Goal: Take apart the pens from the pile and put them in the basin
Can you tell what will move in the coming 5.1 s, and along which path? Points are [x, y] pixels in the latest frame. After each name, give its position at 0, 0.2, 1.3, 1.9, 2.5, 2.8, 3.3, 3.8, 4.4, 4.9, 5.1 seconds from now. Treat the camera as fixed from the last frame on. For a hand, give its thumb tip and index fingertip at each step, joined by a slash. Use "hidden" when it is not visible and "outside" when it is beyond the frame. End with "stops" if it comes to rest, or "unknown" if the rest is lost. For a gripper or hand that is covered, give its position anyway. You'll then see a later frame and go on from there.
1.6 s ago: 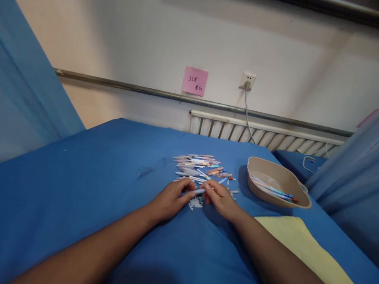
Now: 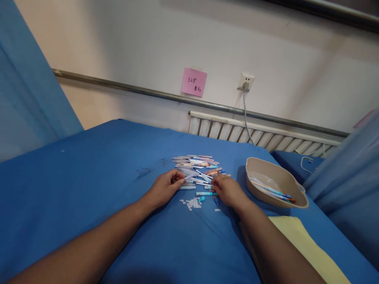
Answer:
pale lavender pen barrel: [185, 178] [186, 178] [180, 175] [185, 181] [197, 196] [197, 190] [195, 187] [191, 181] [192, 181] [194, 185] [194, 186]
thin white pen refill: [207, 177] [207, 177] [204, 175] [205, 177] [204, 191] [207, 183] [206, 179] [200, 171] [203, 173] [205, 180] [205, 181]
turquoise upper pen barrel: [204, 193] [204, 193] [204, 193] [204, 193] [204, 193] [204, 193] [204, 193] [202, 193] [218, 175] [215, 177] [213, 180]
left hand: [186, 180]/[186, 181] [186, 180]/[185, 180] [181, 176]/[182, 176] [184, 181]/[186, 182] [199, 200]/[199, 202] [199, 195]/[198, 196] [197, 190]/[197, 192] [193, 183]/[193, 186] [194, 185]/[194, 185] [195, 189]/[197, 189] [194, 189]/[197, 189]
right hand: [214, 187]/[212, 186] [213, 187]/[211, 187] [214, 183]/[209, 183] [213, 182]/[211, 181] [203, 187]/[204, 187] [208, 180]/[209, 186] [216, 175]/[212, 181] [208, 196]/[202, 193] [221, 172]/[216, 175] [219, 173]/[215, 178] [216, 176]/[213, 179]

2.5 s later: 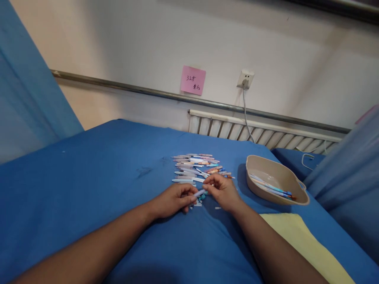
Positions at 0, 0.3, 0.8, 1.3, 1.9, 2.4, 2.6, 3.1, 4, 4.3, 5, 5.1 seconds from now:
pale lavender pen barrel: [197, 194] [197, 188] [195, 185] [191, 179] [192, 179] [194, 184] [194, 185] [193, 187] [188, 184] [186, 185] [188, 188] [188, 188]
thin white pen refill: [204, 189] [207, 182] [206, 177] [200, 169] [202, 171] [205, 178] [205, 180] hidden hidden hidden hidden hidden
turquoise upper pen barrel: [204, 192] [204, 192] [204, 192] [203, 191] [218, 173] [214, 175] [213, 178] [204, 185] [207, 183] [206, 184] stops
left hand: [199, 198]/[199, 200] [199, 193]/[198, 195] [197, 188]/[197, 190] [193, 181]/[193, 184] [193, 183]/[194, 183] [195, 187]/[197, 187] [194, 187]/[197, 188] [194, 189]/[198, 191] [195, 185]/[192, 179] [196, 188]/[193, 182] [196, 189]/[194, 187] [196, 190]/[197, 187]
right hand: [203, 186]/[204, 185] [208, 178]/[209, 184] [216, 173]/[211, 180] [208, 194]/[202, 192] [221, 170]/[216, 173] [219, 171]/[215, 176] [216, 174]/[213, 177] [210, 182]/[206, 183] [206, 185]/[204, 184] [205, 186]/[203, 184] [205, 188]/[202, 187] [204, 189]/[201, 185]

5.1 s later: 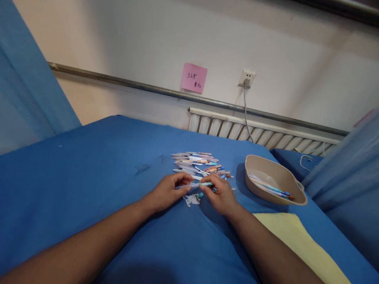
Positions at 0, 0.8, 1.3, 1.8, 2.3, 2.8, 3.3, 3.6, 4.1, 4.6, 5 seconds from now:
pale lavender pen barrel: [187, 186] [189, 177] [188, 176] [182, 173] [188, 175] [188, 177] [194, 183] stops
turquoise upper pen barrel: [204, 185] [197, 167] [195, 165] [190, 162] [195, 166] [195, 169] [204, 177] stops
small white pen clicker piece: hidden hidden hidden hidden [196, 201] [202, 189] [212, 174] stops
left hand: [194, 188]/[195, 185] [193, 183]/[192, 182] [193, 182]/[190, 180] [184, 178]/[188, 176] [187, 178]/[191, 180] [188, 179]/[192, 183] [193, 186]/[193, 194] [193, 188]/[192, 195] [193, 188]/[193, 194] [193, 189]/[194, 195] [194, 187]/[195, 191]
right hand: [202, 187]/[200, 183] [203, 198]/[200, 193] [206, 193]/[204, 191] [205, 193]/[203, 193] [199, 204]/[195, 203] [203, 191]/[199, 188] [215, 172]/[214, 172] [214, 172]/[213, 173] [214, 173]/[213, 174] [211, 175]/[212, 179] [211, 175]/[209, 176]

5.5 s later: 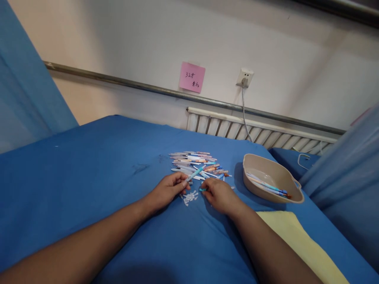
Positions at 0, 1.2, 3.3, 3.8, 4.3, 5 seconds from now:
pale lavender pen barrel: [189, 178] [191, 183] [265, 169] [265, 172] [257, 176] [257, 176]
turquoise upper pen barrel: [199, 170] [203, 178] [276, 173] [276, 177] [275, 186] [275, 186]
turquoise pen top cap: [203, 190] [210, 175] [285, 176] [283, 181] [284, 191] [284, 191]
left hand: [191, 183]/[191, 185] [189, 187]/[192, 190] [261, 170]/[260, 170] [259, 172]/[260, 173] [262, 163]/[264, 162] [176, 173]/[180, 173]
right hand: [205, 191]/[203, 189] [213, 172]/[209, 171] unknown

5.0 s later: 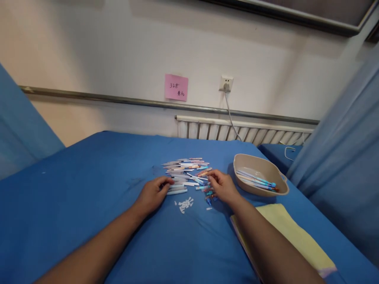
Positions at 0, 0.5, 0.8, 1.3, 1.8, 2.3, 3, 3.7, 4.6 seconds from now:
light blue pen barrel: [178, 191] [178, 191] [178, 191] [176, 190] [160, 171] [161, 173] [162, 172] [166, 177] [170, 178]
thin white pen refill: hidden hidden hidden hidden hidden hidden [181, 186] [182, 189] [191, 178]
left hand: [170, 183]/[174, 183] [176, 194]/[180, 193] [175, 199]/[178, 196] [174, 195]/[175, 194] [162, 175]/[163, 173] [164, 176]/[164, 176] [163, 176]/[163, 175] [166, 180]/[168, 179] [167, 180]/[170, 178]
right hand: [210, 177]/[206, 176] [208, 183]/[205, 182] [206, 184]/[204, 184] [205, 187]/[202, 187] [193, 191]/[189, 190] [184, 195]/[178, 192] [189, 192]/[185, 190] [192, 193]/[189, 193] [198, 176]/[197, 180]

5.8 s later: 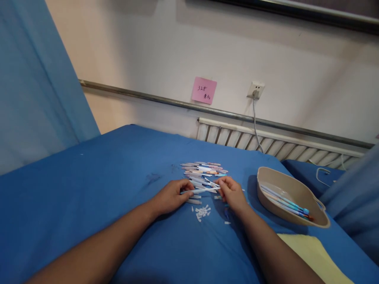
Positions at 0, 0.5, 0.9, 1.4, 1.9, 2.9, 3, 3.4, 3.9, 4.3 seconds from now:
light blue pen barrel: [196, 192] [182, 196] [182, 208] stops
thin white pen refill: [213, 183] [219, 174] [214, 177] [214, 180] [215, 181] [213, 183] [212, 183] [212, 184] [207, 187] [207, 185]
left hand: [193, 194]/[195, 195] [185, 197]/[187, 197] [181, 177]/[184, 176] [180, 179]/[180, 181] [189, 180]/[187, 179] [194, 187]/[191, 185] [194, 187]/[191, 185] [195, 188]/[192, 186] [196, 190]/[193, 188] [196, 185]/[194, 185]
right hand: [218, 180]/[216, 184] [225, 175]/[224, 179] [221, 177]/[221, 180] [219, 179]/[219, 181] [218, 179]/[217, 180] [217, 180]/[216, 182] [216, 180]/[216, 182] [215, 181]/[215, 183] [211, 184]/[211, 186] [214, 182]/[213, 184]

